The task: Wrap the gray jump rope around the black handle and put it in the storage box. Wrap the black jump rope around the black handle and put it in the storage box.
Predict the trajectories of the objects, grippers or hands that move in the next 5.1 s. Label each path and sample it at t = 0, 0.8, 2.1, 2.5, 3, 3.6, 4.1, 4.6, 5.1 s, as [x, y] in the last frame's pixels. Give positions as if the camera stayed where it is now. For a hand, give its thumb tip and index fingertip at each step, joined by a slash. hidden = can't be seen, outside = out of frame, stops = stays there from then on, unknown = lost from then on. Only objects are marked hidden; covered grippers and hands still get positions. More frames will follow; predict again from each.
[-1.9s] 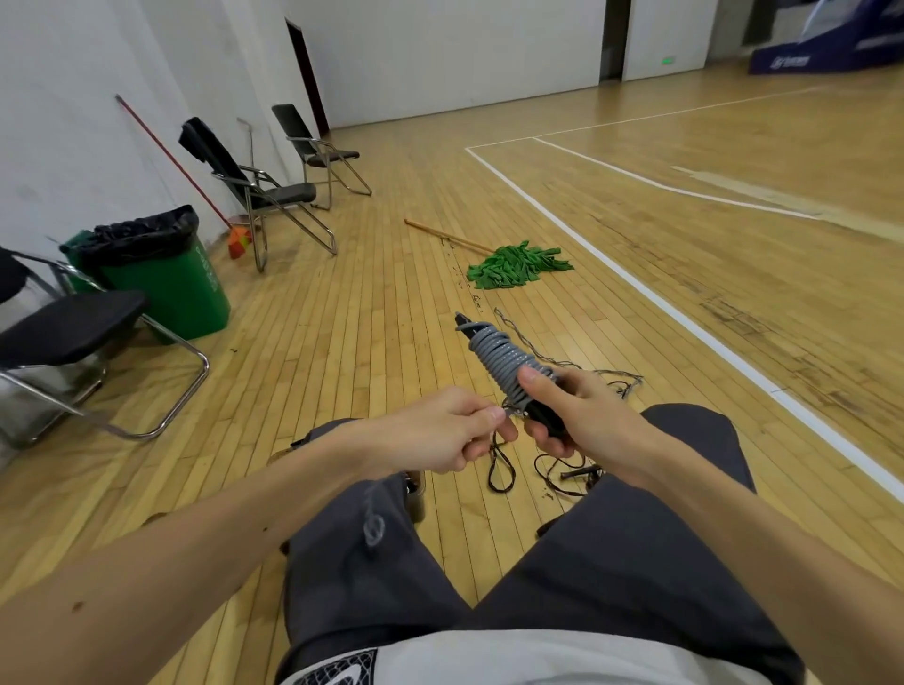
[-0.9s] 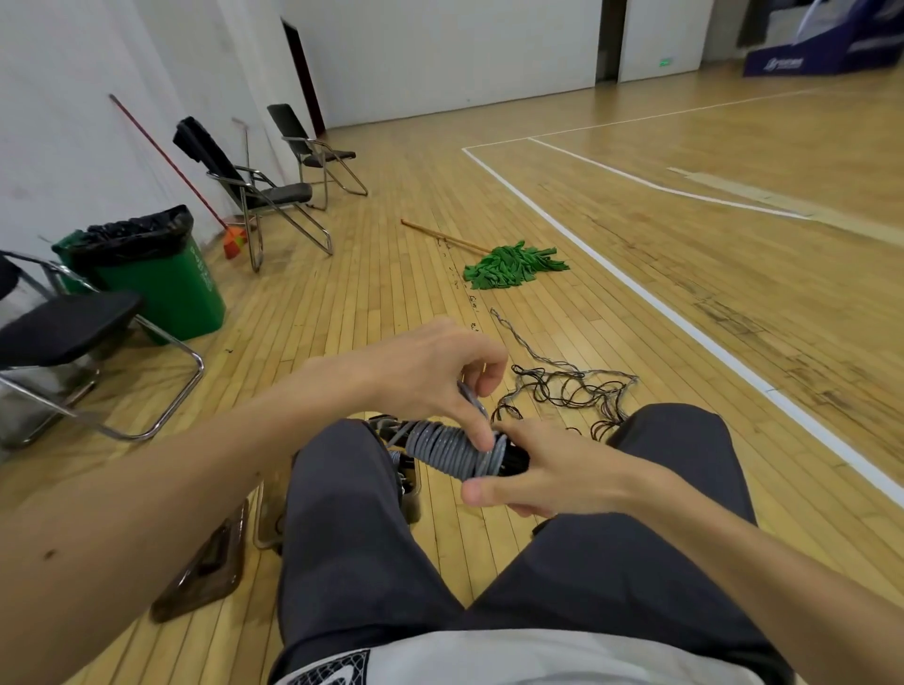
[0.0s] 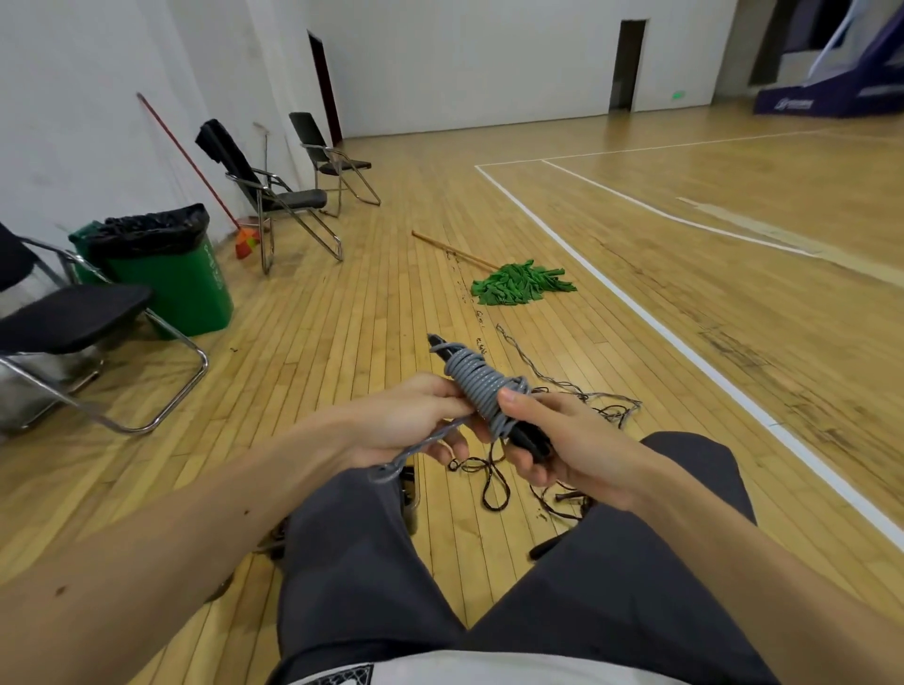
gray jump rope with black handles: [486, 390] [407, 359] [375, 487] [385, 493] [380, 489] [380, 489] [380, 489] hidden hidden
black jump rope with black handles: [494, 484] [494, 484] [494, 484] [494, 484] [552, 514] [548, 510] [510, 327] [458, 118] [547, 106]
left hand: [477, 405]/[499, 417] [414, 340]/[431, 355] [362, 484]/[361, 480] [378, 469]/[382, 468] [541, 521]/[543, 526] [552, 523]/[556, 523] [516, 341]/[518, 318] [475, 144]/[461, 62] outside
right hand: [492, 394]/[483, 432] [409, 393]/[428, 332] [364, 488]/[368, 478] [395, 475]/[391, 477] [560, 538]/[573, 540] [555, 524]/[550, 524] [512, 324]/[503, 330] [440, 69]/[417, 78] outside/[427, 40]

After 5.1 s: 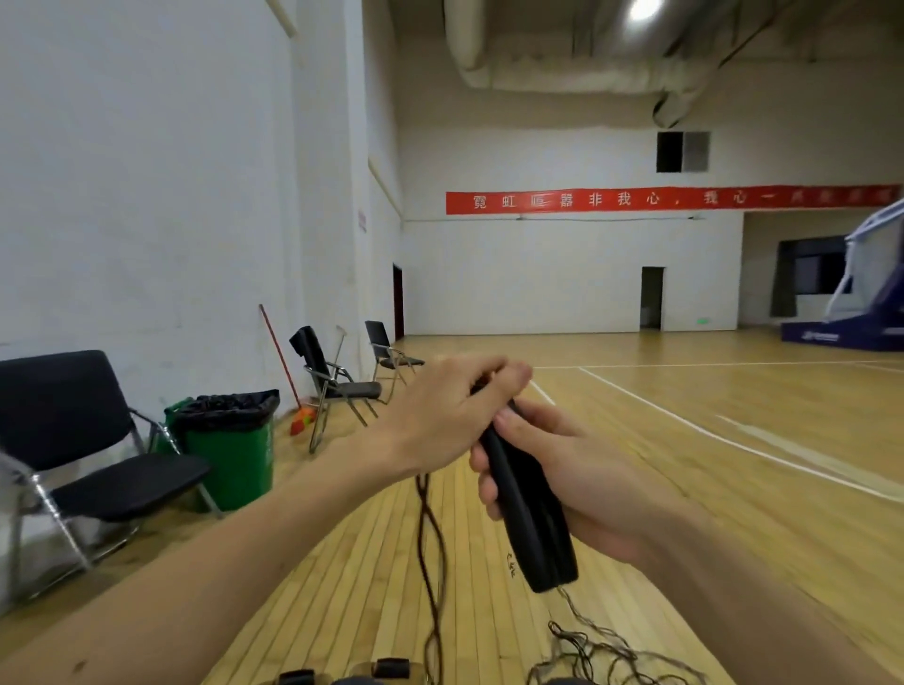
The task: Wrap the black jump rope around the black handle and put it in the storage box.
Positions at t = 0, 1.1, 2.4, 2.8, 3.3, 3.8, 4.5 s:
black jump rope with black handles: [523, 487] outside outside outside outside outside outside
left hand: [526, 362]/[519, 406] [445, 559]/[465, 616] outside outside outside [484, 654]/[490, 671] outside
right hand: [486, 408]/[461, 421] outside outside outside outside/[484, 654] outside/[482, 663] outside

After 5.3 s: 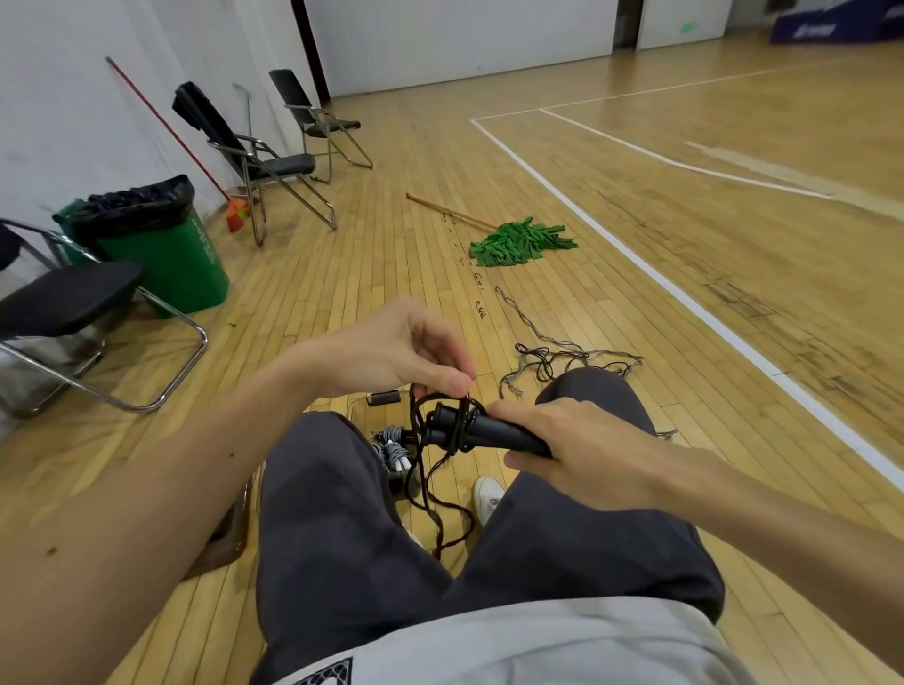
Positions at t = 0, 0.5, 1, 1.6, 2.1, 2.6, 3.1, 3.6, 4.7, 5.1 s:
black jump rope with black handles: [480, 431] [480, 389] [522, 337] [503, 406] [479, 454] [477, 454] [480, 422] [501, 396] [487, 451] [467, 474]
left hand: [475, 386]/[476, 382] [476, 362]/[478, 385] [469, 387]/[484, 420] [494, 429]/[476, 425] [491, 412]/[488, 409] [479, 400]/[479, 415] [470, 390]/[485, 410] [483, 407]/[491, 443] [488, 416]/[472, 405] [502, 441]/[489, 414]
right hand: [500, 454]/[481, 436] [480, 432]/[466, 410] [512, 380]/[505, 352] [493, 443]/[488, 425] [473, 496]/[470, 487] [480, 507]/[457, 503] [463, 460]/[472, 482] [478, 415]/[482, 435] [472, 478]/[495, 482] [459, 498]/[490, 514]

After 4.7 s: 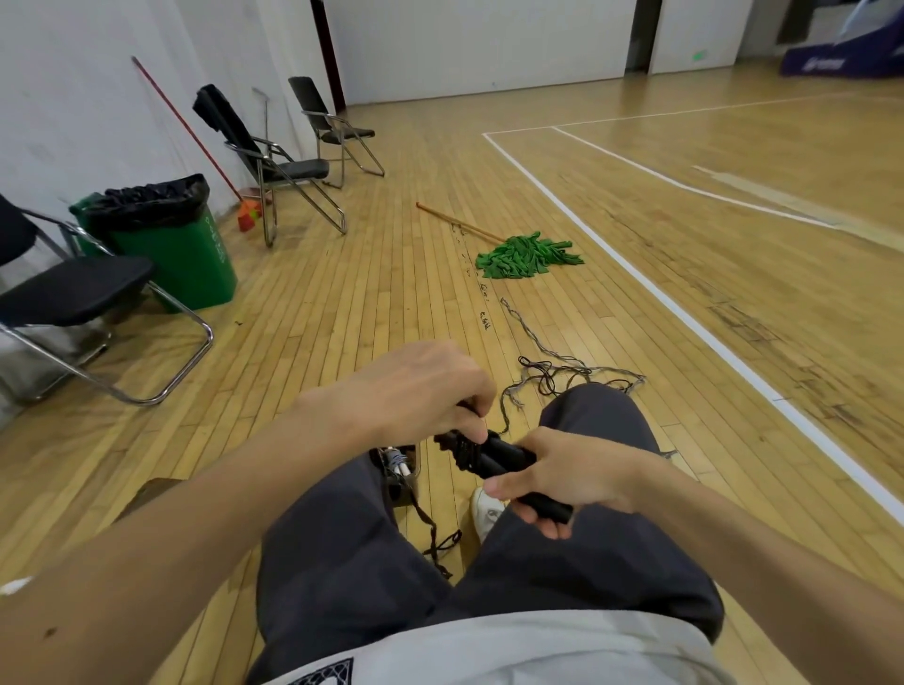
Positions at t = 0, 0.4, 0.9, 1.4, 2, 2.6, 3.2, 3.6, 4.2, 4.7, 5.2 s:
black jump rope with black handles: [494, 459] [475, 480] [472, 467] [467, 440] [514, 403] [507, 435] [481, 470] [477, 486] [474, 493] [486, 435] [518, 419]
left hand: [498, 425]/[482, 414] [512, 450]/[499, 423] [509, 427]/[505, 434] [454, 423]/[464, 417] [505, 431]/[517, 459] [488, 450]/[476, 442] [520, 455]/[513, 433] [519, 472]/[512, 451] [529, 467]/[520, 455] [502, 395]/[508, 412] [506, 442]/[528, 443]
right hand: [479, 485]/[501, 491] [467, 504]/[496, 522] [480, 525]/[499, 525] [461, 499]/[454, 489] [500, 439]/[504, 418] [493, 465]/[500, 444] [478, 503]/[481, 493] [485, 505]/[485, 494] [474, 511]/[493, 516] [490, 470]/[469, 430] [528, 382]/[497, 440]

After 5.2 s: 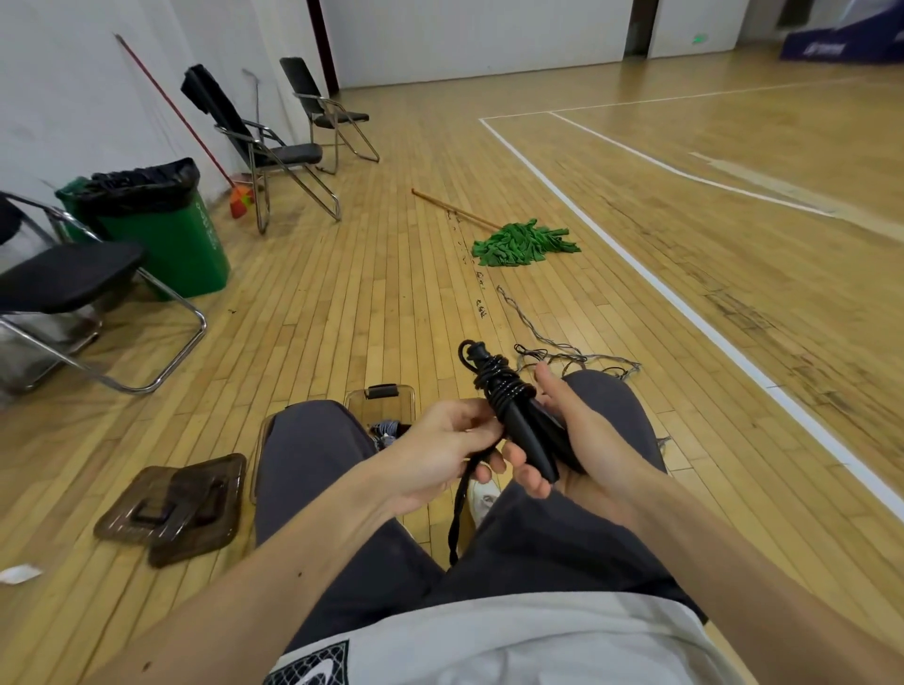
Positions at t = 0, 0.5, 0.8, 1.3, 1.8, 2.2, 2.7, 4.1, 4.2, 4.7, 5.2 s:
black jump rope with black handles: [514, 404] [525, 411] [513, 431] [473, 480] [452, 497] [453, 512] [464, 420] [462, 430] [463, 434] [434, 457] [462, 381]
left hand: [502, 427]/[523, 428] [506, 450]/[489, 474] [494, 436]/[487, 430] [499, 462]/[496, 436] [513, 465]/[510, 462] [505, 467]/[498, 474] [483, 414]/[495, 436] [518, 404]/[492, 407] [513, 409]/[485, 413] [492, 420]/[448, 445] [467, 390]/[489, 421]
right hand: [525, 367]/[493, 425] [541, 379]/[518, 422] [511, 387]/[495, 438] [483, 433]/[482, 492] [467, 567]/[463, 545] [465, 575]/[474, 577] [457, 467]/[462, 477] [451, 508]/[446, 443] [456, 510]/[453, 441] [448, 523]/[456, 458] [454, 451]/[475, 387]

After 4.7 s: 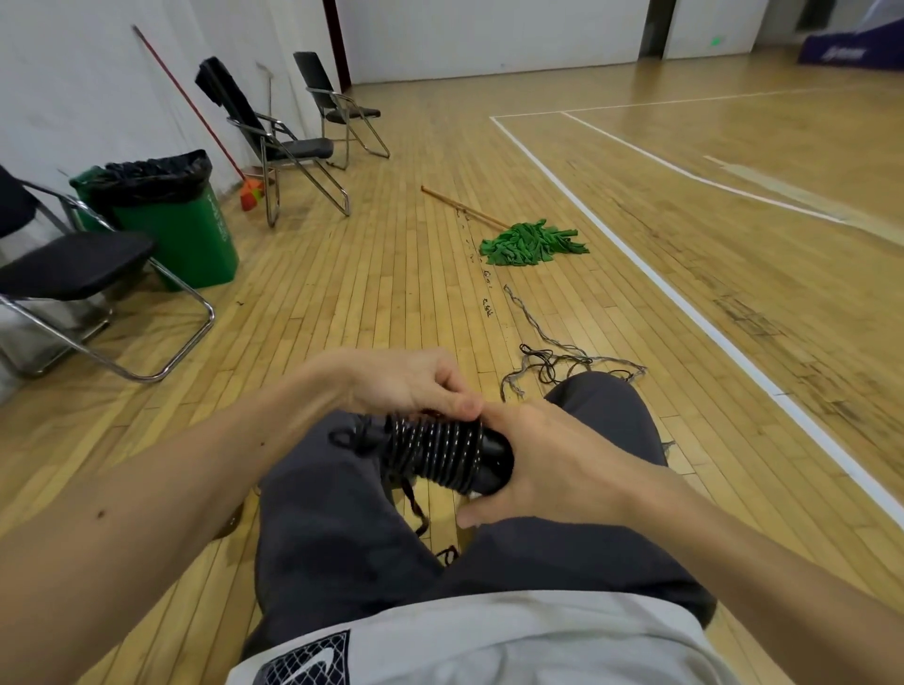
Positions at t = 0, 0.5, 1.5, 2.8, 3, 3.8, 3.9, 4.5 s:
black jump rope with black handles: [439, 452] [469, 378] [513, 398] [501, 349] [508, 363] [520, 384] [521, 404] [469, 462]
left hand: [498, 417]/[453, 440] [473, 387]/[494, 418] [498, 421]/[484, 411] [504, 328]/[510, 376] [505, 335]/[513, 392] [503, 407]/[498, 399] [507, 408]/[496, 389] [493, 440]/[482, 410]
right hand: [451, 517]/[461, 454] [459, 447]/[481, 384] [488, 447]/[518, 416] [472, 423]/[503, 372] [523, 322]/[480, 408] [514, 340]/[513, 393] [506, 350]/[507, 415] [469, 429]/[464, 434]

